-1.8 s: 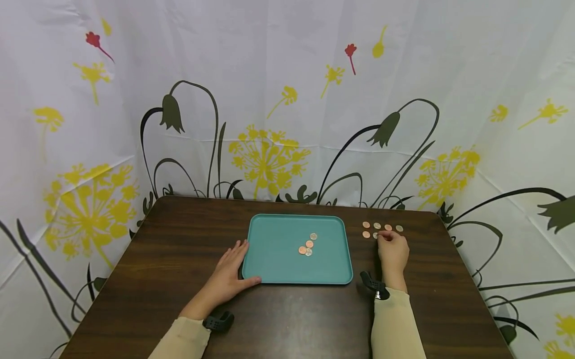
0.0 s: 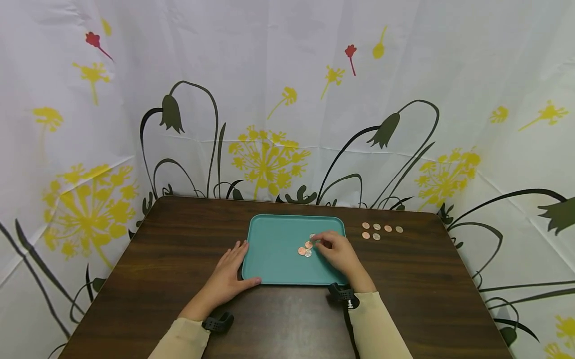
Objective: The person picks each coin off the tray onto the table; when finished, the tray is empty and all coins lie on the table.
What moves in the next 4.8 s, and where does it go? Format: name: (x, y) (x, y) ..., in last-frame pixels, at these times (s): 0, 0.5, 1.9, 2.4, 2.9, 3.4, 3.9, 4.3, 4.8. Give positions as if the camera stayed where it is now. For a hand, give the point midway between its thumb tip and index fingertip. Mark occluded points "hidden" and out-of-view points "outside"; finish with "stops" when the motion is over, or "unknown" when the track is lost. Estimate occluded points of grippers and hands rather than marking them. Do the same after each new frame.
copper coin: (309, 244) (311, 248) hidden hidden (389, 235) stops
right hand: (302, 241) (301, 247) (340, 225) (379, 232) (380, 235) (379, 235) (380, 234) (367, 224) (315, 235)

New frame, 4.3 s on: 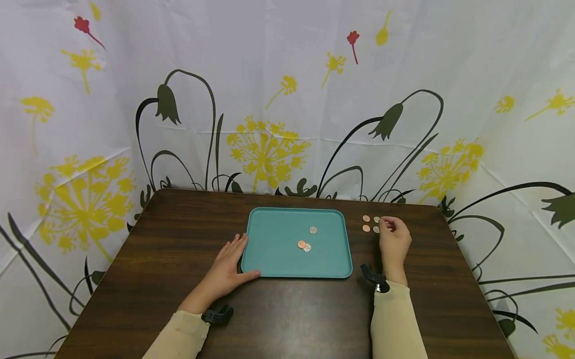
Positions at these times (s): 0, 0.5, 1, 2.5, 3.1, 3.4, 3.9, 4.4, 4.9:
silver coin: (313, 230) (313, 230) (314, 235) (387, 219) (400, 233) stops
right hand: (367, 218) (315, 229) (307, 235) (376, 216) (390, 229) (390, 232) (390, 230) (390, 228) (343, 218)

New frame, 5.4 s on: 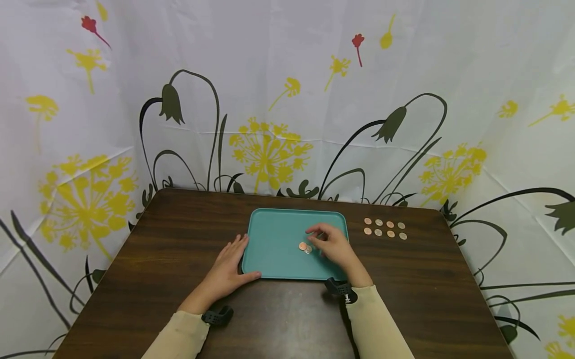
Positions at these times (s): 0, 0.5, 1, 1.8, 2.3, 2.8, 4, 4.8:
copper coin: (303, 245) (303, 245) (328, 239) (367, 230) (370, 239) stops
right hand: (296, 235) (289, 244) (298, 237) (355, 231) (359, 238) (357, 239) (298, 243) (301, 242)

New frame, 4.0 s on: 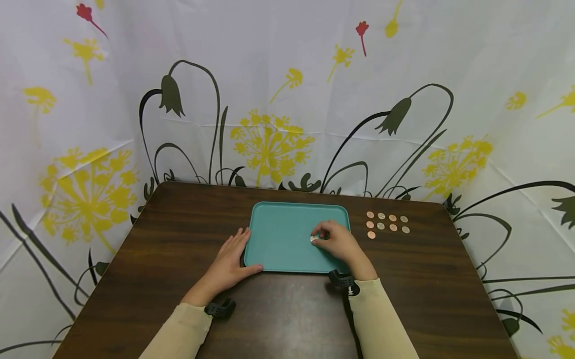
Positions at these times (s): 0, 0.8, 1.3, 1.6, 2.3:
silver coin: (314, 239) hidden hidden hidden (382, 233)
right hand: (300, 237) (303, 236) (320, 219) (353, 218) (373, 230)

